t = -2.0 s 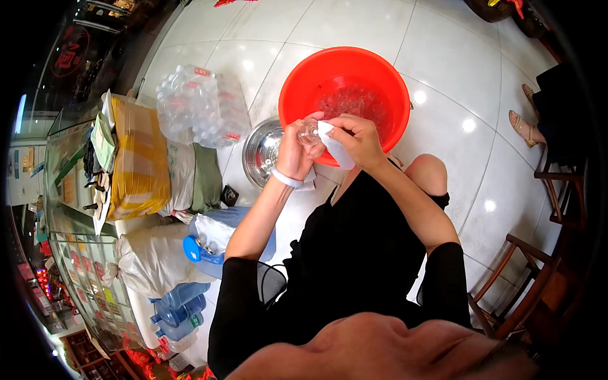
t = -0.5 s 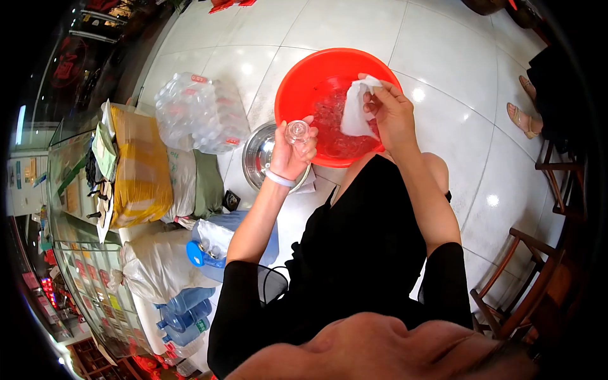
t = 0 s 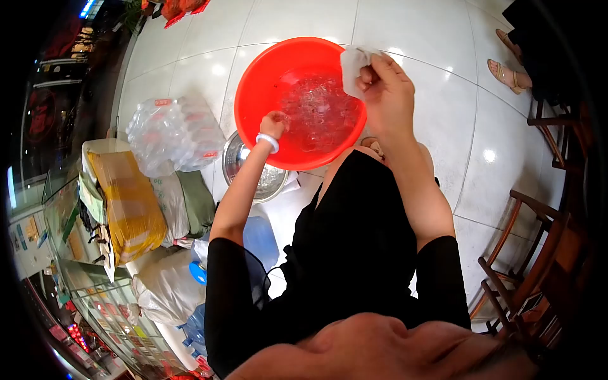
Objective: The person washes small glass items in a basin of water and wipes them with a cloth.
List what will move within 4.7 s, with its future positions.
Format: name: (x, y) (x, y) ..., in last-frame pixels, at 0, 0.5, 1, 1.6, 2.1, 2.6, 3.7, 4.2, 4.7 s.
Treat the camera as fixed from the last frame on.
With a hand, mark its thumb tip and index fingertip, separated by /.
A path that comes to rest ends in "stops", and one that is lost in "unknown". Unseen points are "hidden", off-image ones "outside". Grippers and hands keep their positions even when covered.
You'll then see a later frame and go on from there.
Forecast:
small clear glass: (282, 123) hidden hidden hidden hidden hidden (293, 100) (287, 99) (286, 126)
white wiping cloth: (354, 71) (338, 70) (329, 79) (322, 89) (319, 90) (320, 91) (320, 87) (329, 91) (330, 91)
left hand: (286, 125)/(286, 115) (296, 113)/(288, 113) (299, 111)/(293, 111) (298, 109)/(294, 106) (296, 109)/(293, 107) (297, 109)/(292, 107) (303, 102)/(296, 97) (281, 93)/(294, 88) (294, 125)/(294, 120)
right hand: (378, 58)/(370, 55) (357, 57)/(350, 56) (350, 66)/(342, 63) (346, 67)/(337, 66) (344, 68)/(334, 66) (342, 71)/(335, 68) (336, 68)/(330, 68) (340, 69)/(335, 70) (338, 71)/(332, 73)

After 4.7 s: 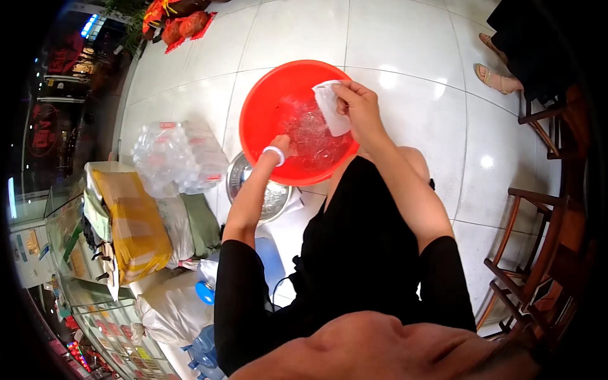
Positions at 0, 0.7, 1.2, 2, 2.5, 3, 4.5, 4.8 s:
small clear glass: (289, 145) (287, 137) (286, 131) (285, 132) (296, 121) (284, 113) (283, 131) (290, 129)
white wiping cloth: (330, 106) (327, 99) (328, 100) (328, 101) (333, 98) (328, 106) (313, 127) (313, 129)
left hand: (296, 143)/(295, 139) (286, 149)/(289, 142) (291, 139)/(289, 133) (290, 145)/(290, 136) (303, 125)/(304, 119) (269, 107)/(288, 103) (265, 132)/(277, 113) (272, 126)/(286, 112)
right hand: (335, 88)/(331, 90) (334, 85)/(329, 86) (337, 85)/(330, 87) (336, 86)/(330, 87) (341, 86)/(336, 86) (336, 85)/(332, 87) (316, 107)/(314, 105) (314, 109)/(313, 106)

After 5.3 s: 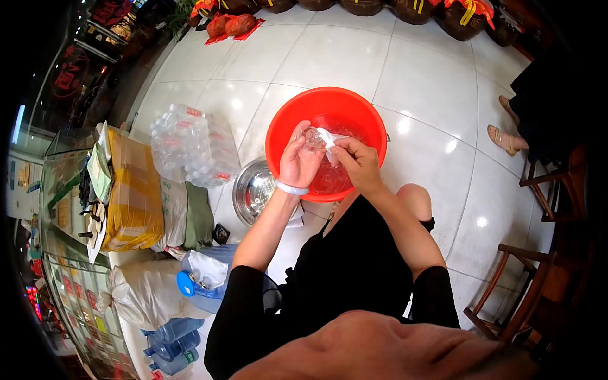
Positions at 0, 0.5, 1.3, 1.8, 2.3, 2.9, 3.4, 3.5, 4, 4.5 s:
small clear glass: (314, 140) (318, 136) (317, 137) (320, 142) (326, 145) (328, 147) (311, 145) (307, 144) (304, 140) (314, 143)
white wiping cloth: (329, 142) (336, 136) (336, 139) (339, 145) (342, 156) (342, 159) (334, 154) (333, 152) (330, 148) (331, 147)
left hand: (299, 137)/(307, 123) (306, 139)/(310, 120) (308, 139)/(311, 122) (310, 139)/(320, 125) (319, 138)/(329, 128) (319, 139)/(328, 129) (301, 134)/(316, 134) (297, 133)/(313, 133) (292, 130)/(309, 129) (304, 131)/(318, 131)
right hand: (336, 150)/(333, 149) (339, 149)/(338, 148) (340, 148)/(338, 147) (349, 142)/(349, 138) (344, 146)/(346, 143) (343, 145)/(343, 147) (352, 143)/(350, 144) (354, 143)/(352, 143) (348, 144)/(340, 139) (348, 145)/(340, 141)

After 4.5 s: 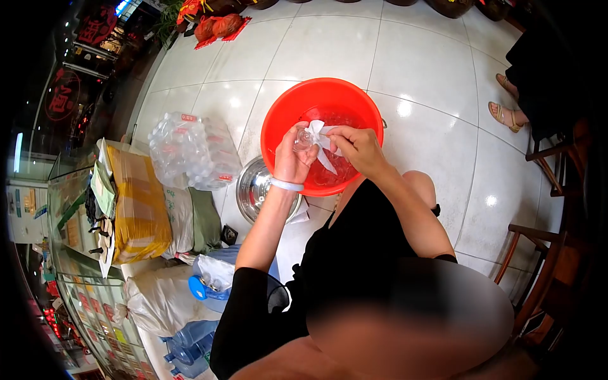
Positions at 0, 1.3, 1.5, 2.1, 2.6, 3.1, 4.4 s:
small clear glass: (303, 139) (309, 143) (310, 143) (313, 145) (314, 148) (314, 154) (310, 151)
white wiping cloth: (320, 142) (329, 152) (327, 153) (331, 158) (329, 161) stops
left hand: (292, 128)/(306, 125) (302, 134)/(306, 130) (302, 133)/(308, 131) (306, 136)/(311, 134) (305, 137)/(311, 134) (307, 142)/(310, 140) (297, 138)/(309, 146)
right hand: (337, 138)/(330, 134) (335, 142)/(331, 142) (336, 141)/(332, 141) (334, 143)/(333, 142) (332, 146)/(331, 146) (328, 150)/(332, 154) (333, 145)/(332, 145)

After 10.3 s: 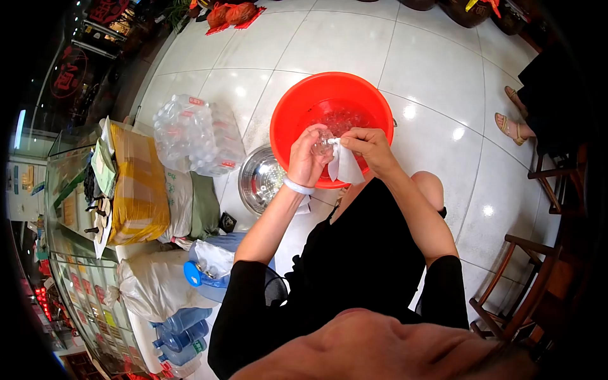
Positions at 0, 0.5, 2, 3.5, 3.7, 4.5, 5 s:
small clear glass: (321, 143) (304, 143) (325, 151) (272, 142) (271, 145) (284, 147) (255, 148)
white wiping cloth: (344, 162) (355, 146) (339, 168) (315, 153) (316, 152) (325, 159) (306, 150)
left hand: (314, 134)/(324, 128) (294, 131)/(307, 126) (317, 137)/(324, 139) (262, 132)/(279, 132) (261, 134)/(278, 135) (275, 136)/(290, 138) (245, 137)/(261, 138)
right hand: (345, 143)/(340, 144) (361, 132)/(357, 133) (340, 150)/(337, 152) (349, 135)/(342, 134) (349, 130)/(343, 131) (336, 149)/(335, 148) (345, 144)/(341, 143)

